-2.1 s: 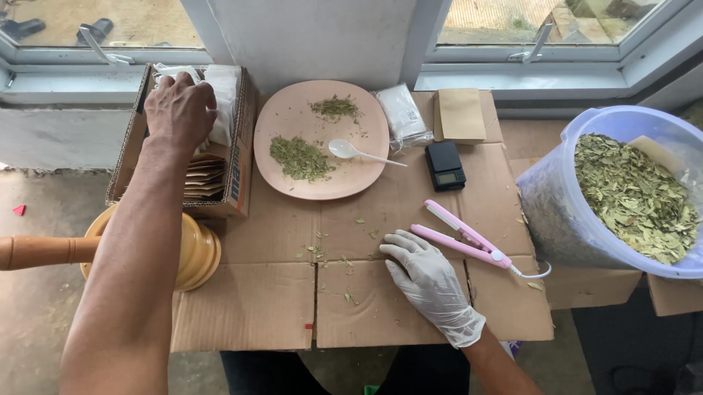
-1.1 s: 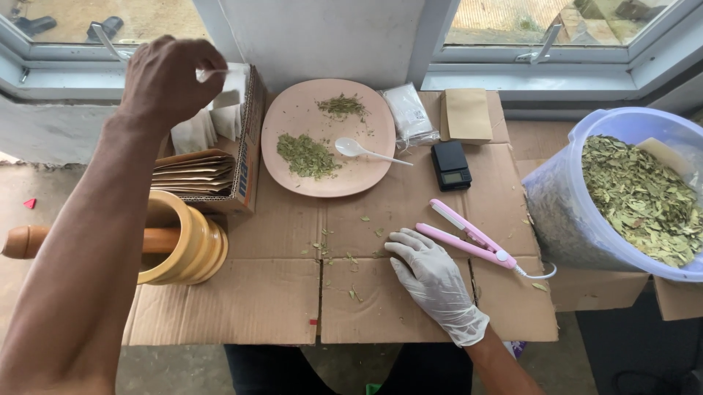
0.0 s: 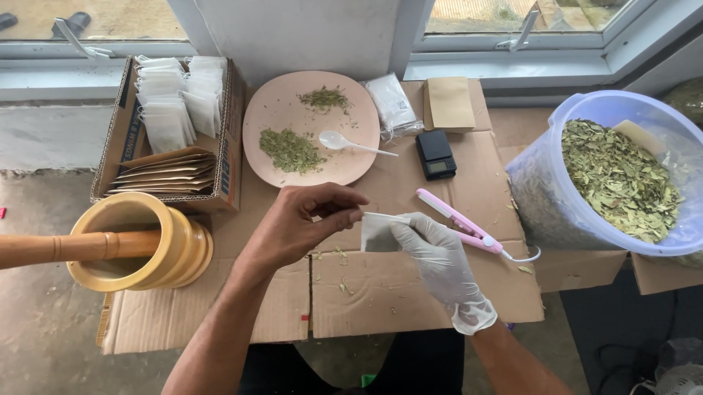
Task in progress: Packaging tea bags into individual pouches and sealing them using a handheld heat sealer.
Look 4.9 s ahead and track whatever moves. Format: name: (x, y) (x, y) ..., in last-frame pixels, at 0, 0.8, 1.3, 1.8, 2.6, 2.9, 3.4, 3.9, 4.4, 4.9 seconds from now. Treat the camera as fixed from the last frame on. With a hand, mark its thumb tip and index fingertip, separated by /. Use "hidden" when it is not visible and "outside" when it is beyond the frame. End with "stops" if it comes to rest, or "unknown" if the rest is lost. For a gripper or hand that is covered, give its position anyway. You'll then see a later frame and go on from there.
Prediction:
white filled tea bag: (382, 233) (393, 234) (363, 234) (352, 230) (379, 239) (381, 249) stops
pink handheld heat sealer: (461, 225) (461, 225) (461, 225) (451, 223) (415, 235) (411, 236) (409, 236) (407, 237) stops
left hand: (359, 220)/(366, 201) (356, 240)/(363, 249) (353, 231)/(359, 226) (342, 225)/(345, 223) (375, 234)/(376, 228) (378, 238)/(380, 230) (379, 240)/(382, 235) (382, 242)/(384, 235) (379, 246)/(381, 236) (376, 249)/(380, 238)
right hand: (387, 221)/(381, 224) (398, 220)/(393, 225) (387, 228)/(385, 212) (445, 249)/(462, 211) (410, 257)/(415, 218) (410, 252)/(413, 229) (410, 251)/(413, 233) (408, 250)/(410, 233) stops

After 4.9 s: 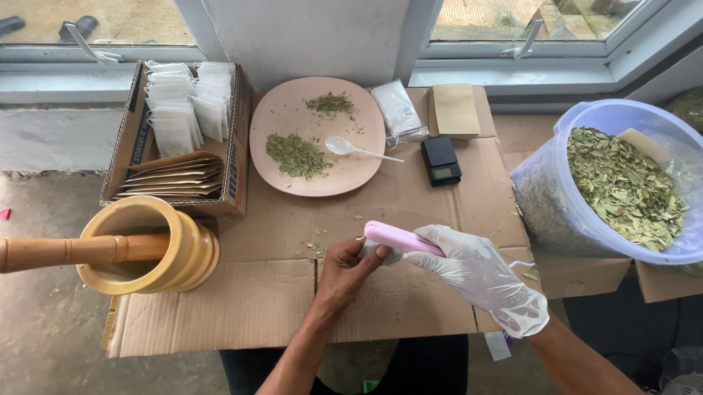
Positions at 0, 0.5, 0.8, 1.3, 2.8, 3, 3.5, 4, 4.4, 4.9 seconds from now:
white filled tea bag: (387, 253) (386, 253) (386, 254) (386, 253) (386, 253) (386, 254) (370, 239) (362, 236) (359, 240) (349, 247)
pink handheld heat sealer: (409, 241) (409, 241) (408, 241) (409, 240) (408, 244) (408, 243) (456, 219) (458, 227) (467, 228) (467, 228)
left hand: (381, 252)/(384, 241) (377, 252)/(380, 245) (378, 253)/(381, 246) (381, 252)/(383, 248) (379, 251)/(382, 242) (380, 250)/(383, 242) (369, 237)/(372, 233) (362, 236)/(364, 230) (357, 240)/(365, 241) (348, 248)/(353, 256)
right hand: (410, 255)/(413, 239) (409, 254)/(412, 239) (409, 254)/(411, 239) (409, 252)/(411, 238) (406, 257)/(410, 242) (407, 259)/(410, 239) (448, 241)/(462, 199) (450, 247)/(462, 210) (482, 169)/(481, 162) (466, 121)/(482, 125)

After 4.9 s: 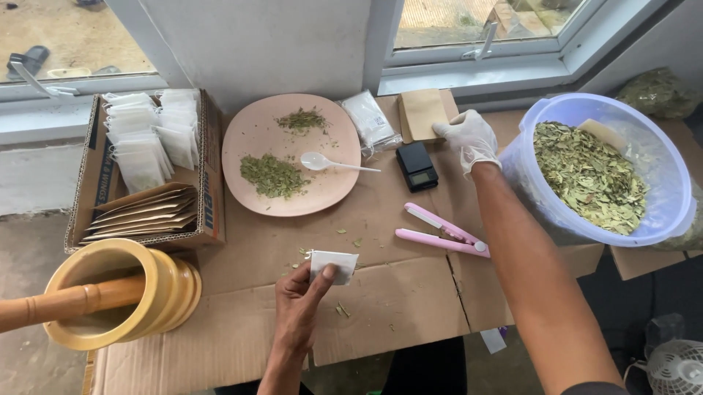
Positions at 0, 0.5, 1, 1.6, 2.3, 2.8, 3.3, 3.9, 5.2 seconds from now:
white filled tea bag: (333, 268) (335, 266) (340, 267) (364, 262) (343, 259) (378, 223) (372, 230) (378, 239) (374, 241)
brown kraft paper pouch: (425, 114) (431, 114) (438, 104) (383, 229) (342, 250) (337, 265) (347, 266) (347, 267) (360, 258)
left hand: (331, 269)/(338, 276) (333, 268)/(340, 273) (339, 269)/(346, 271) (363, 269)/(367, 269) (347, 260)/(354, 264) (342, 276)/(348, 267) (341, 275)/(326, 227) (334, 270)/(333, 223) (361, 246)/(356, 219)
right hand: (436, 127)/(451, 129) (447, 123)/(451, 120) (460, 107)/(463, 109) (379, 200)/(371, 206) (354, 264)/(350, 227) (383, 223)/(383, 217) (371, 232)/(353, 189) (369, 246)/(362, 250) (362, 248)/(360, 247)

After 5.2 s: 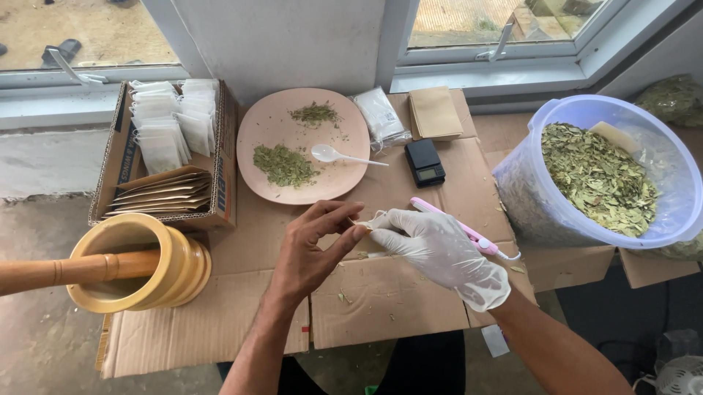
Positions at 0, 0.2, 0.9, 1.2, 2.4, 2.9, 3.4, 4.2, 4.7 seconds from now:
white filled tea bag: (379, 226) (381, 226) hidden hidden (379, 246) hidden hidden hidden hidden
brown kraft paper pouch: (365, 238) (367, 239) (357, 212) (357, 213) (358, 209) (361, 211) (364, 219) (378, 232) (375, 244)
left hand: (366, 229)/(363, 204) (364, 234)/(364, 207) (361, 231)/(342, 178) (363, 232)/(353, 189) (361, 231)/(354, 178) (362, 225)/(351, 164) (370, 236)/(355, 166) (384, 270)/(391, 189) (386, 276)/(380, 211)
right hand: (367, 232)/(366, 232) (369, 233)/(368, 234) (373, 227)/(385, 229) (366, 230)/(381, 228) (372, 217)/(379, 223) (386, 221)/(391, 221) (372, 227)/(382, 217) (390, 227)/(392, 219) (382, 240)/(383, 236)

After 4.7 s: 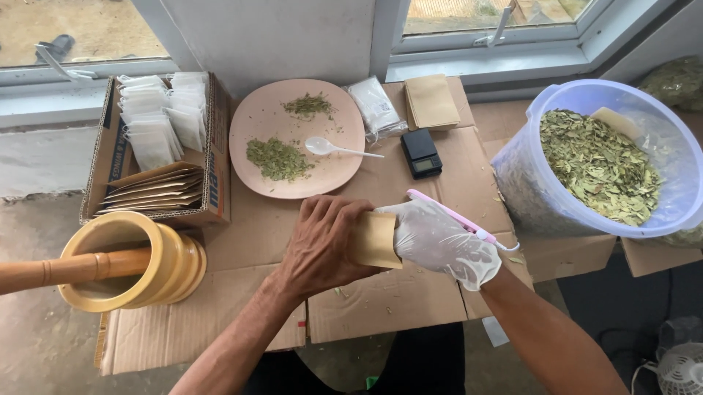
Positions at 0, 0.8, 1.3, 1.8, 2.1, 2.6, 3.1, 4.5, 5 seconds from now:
white filled tea bag: hidden (392, 226) (373, 205) (366, 206) (365, 206) (376, 203) hidden hidden hidden
brown kraft paper pouch: (369, 239) (349, 236) (349, 227) (341, 216) (343, 217) (340, 221) (335, 268) (350, 260) (353, 263)
left hand: (381, 271)/(374, 206) (371, 268)/(339, 211) (379, 256)/(337, 200) (367, 230)/(327, 195) (363, 223)/(328, 202) (318, 213)/(333, 194) (350, 275)/(387, 251) (345, 285)/(372, 233) (349, 282)/(375, 252)
right hand: (376, 235)/(377, 230) (385, 236)/(390, 222) (381, 224)/(370, 208) (362, 224)/(364, 198) (360, 230)/(362, 199) (365, 214)/(368, 209) (360, 251)/(358, 255) (368, 275)/(383, 262) (367, 267)/(360, 265)

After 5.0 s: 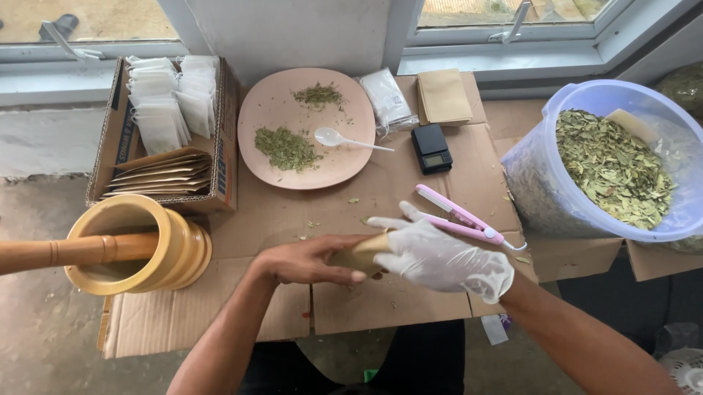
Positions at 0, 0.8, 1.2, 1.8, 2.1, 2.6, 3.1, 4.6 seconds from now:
brown kraft paper pouch: (360, 256) (371, 252) (366, 245) (369, 248) (363, 245) (368, 244) (375, 251) (364, 235)
left hand: (357, 274)/(383, 246) (368, 270)/(385, 270) (360, 266)/(376, 269) (361, 273)/(388, 268) (357, 266)/(385, 262) (360, 266)/(394, 255) (367, 224)/(378, 221) (378, 200)/(372, 213)
right hand: (374, 260)/(366, 258) (383, 252)/(377, 229) (399, 229)/(385, 209) (390, 221)/(375, 208) (394, 217)/(389, 219) (403, 225)/(402, 203) (389, 227)/(373, 186) (376, 209)/(378, 221)

